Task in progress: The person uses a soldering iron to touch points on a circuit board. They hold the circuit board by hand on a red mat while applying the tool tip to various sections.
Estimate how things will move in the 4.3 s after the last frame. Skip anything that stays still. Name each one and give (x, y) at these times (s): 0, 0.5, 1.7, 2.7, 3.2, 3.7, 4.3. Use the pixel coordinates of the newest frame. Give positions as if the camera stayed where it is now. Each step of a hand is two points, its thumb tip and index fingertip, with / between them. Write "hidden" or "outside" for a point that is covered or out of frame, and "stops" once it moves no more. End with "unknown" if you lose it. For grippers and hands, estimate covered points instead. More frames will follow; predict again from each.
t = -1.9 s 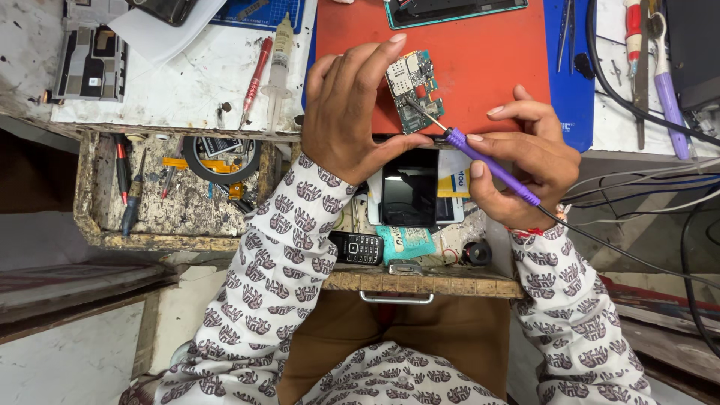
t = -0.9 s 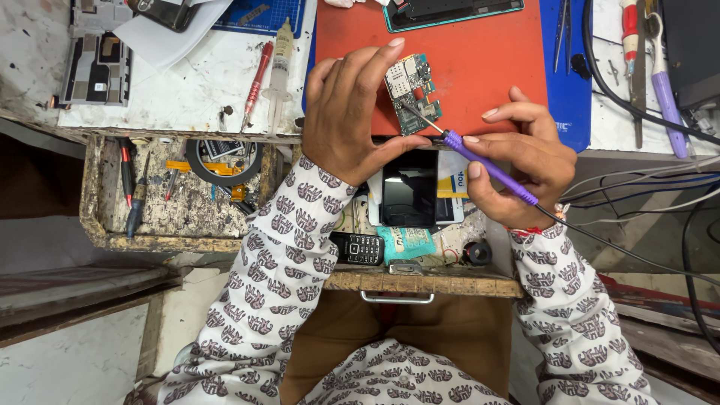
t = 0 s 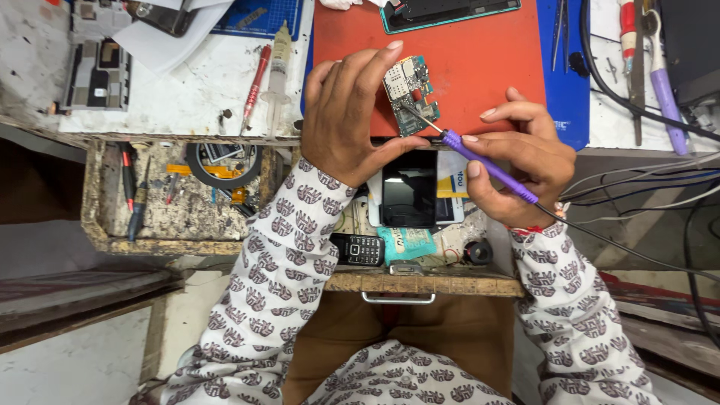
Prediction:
purple-handled soldering iron: (471, 155) (472, 156) (472, 155) (486, 150) stops
right hand: (469, 160)/(470, 141) (469, 159)/(469, 140) (473, 159)/(470, 140) (485, 154)/(484, 136) stops

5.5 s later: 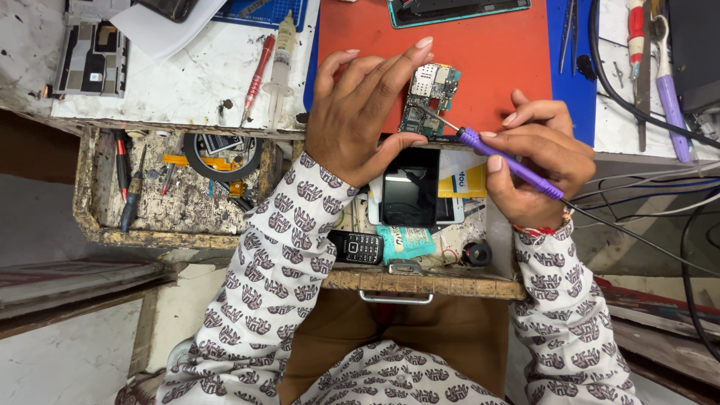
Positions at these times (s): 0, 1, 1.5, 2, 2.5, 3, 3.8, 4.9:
green phone circuit board: (430, 99) (425, 105) (422, 105) (418, 94) (406, 106) (418, 96) (433, 72) (423, 100)
purple-handled soldering iron: (488, 151) (506, 146) (508, 125) (501, 113) (492, 116) (500, 120) (517, 116) (536, 125)
left hand: (427, 144)/(412, 55) (435, 150)/(408, 36) (421, 135)/(409, 48) (421, 130)/(397, 38) (420, 149)/(380, 52) (428, 138)/(394, 45) (431, 112)/(409, 19) (416, 124)/(398, 58)
right hand: (489, 151)/(488, 136) (506, 154)/(505, 124) (500, 141)/(498, 105) (489, 128)/(493, 97) (479, 135)/(483, 107) (488, 138)/(491, 107) (500, 132)/(505, 95) (515, 158)/(530, 124)

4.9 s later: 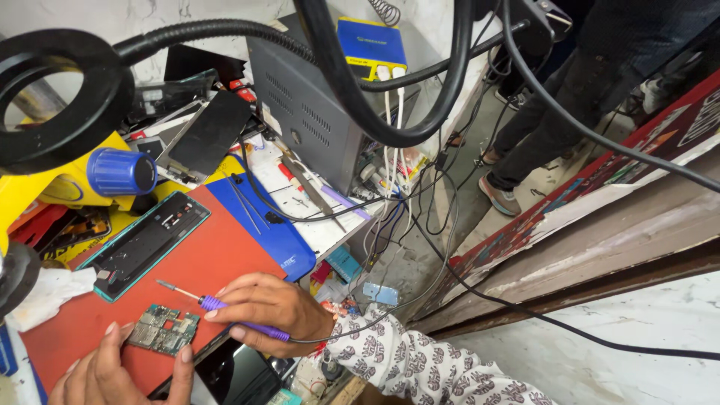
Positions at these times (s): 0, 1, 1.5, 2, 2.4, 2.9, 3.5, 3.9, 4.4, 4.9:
green phone circuit board: (164, 330) (143, 356) (137, 358) (136, 359) (140, 358) stops
purple-handled soldering iron: (223, 309) (223, 339) (232, 349) stops
left hand: (177, 345)/(108, 330) (181, 366)/(79, 348) (190, 362)/(73, 359) (191, 364)/(69, 360) (193, 365)/(76, 357) (196, 365)/(80, 358) stops
right hand: (232, 335)/(213, 317) (227, 341)/(216, 324) (224, 352)/(215, 342) stops

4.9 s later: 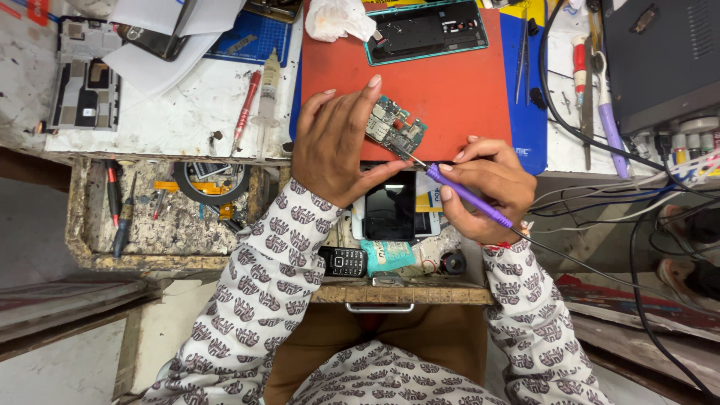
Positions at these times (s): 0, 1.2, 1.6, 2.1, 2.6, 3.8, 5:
green phone circuit board: (395, 127) (388, 135) (388, 132) (373, 116) stops
purple-handled soldering iron: (453, 187) (467, 162) (454, 163) (439, 172) stops
left hand: (411, 171)/(372, 84) (388, 163)/(370, 115) (380, 155)/(371, 108) (361, 149)/(351, 104) (368, 150)/(351, 111) stops
right hand: (442, 184)/(445, 167) (462, 175)/(465, 146) (451, 176)/(453, 149) (440, 181)/(433, 157) stops

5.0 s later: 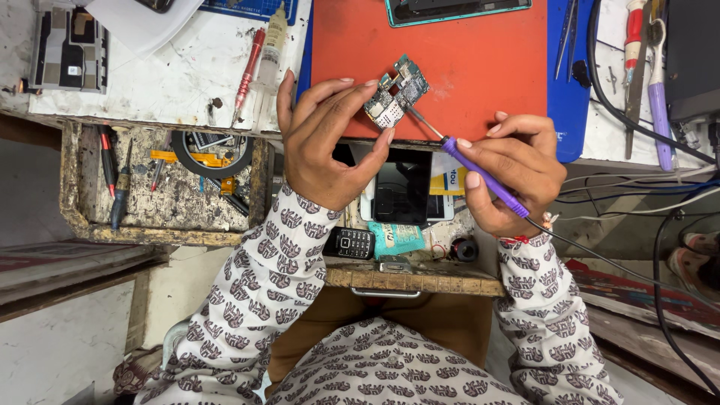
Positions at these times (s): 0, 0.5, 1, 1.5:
green phone circuit board: (396, 92) (397, 109) (392, 110) (384, 112)
purple-handled soldering iron: (466, 161) (482, 155) (478, 165) (460, 167)
left hand: (387, 132)/(373, 86) (405, 154)/(371, 116) (414, 153)/(359, 61) (413, 154)/(371, 74)
right hand: (468, 168)/(459, 144) (481, 163)/(479, 134) (473, 169)/(474, 148) (460, 179)/(456, 153)

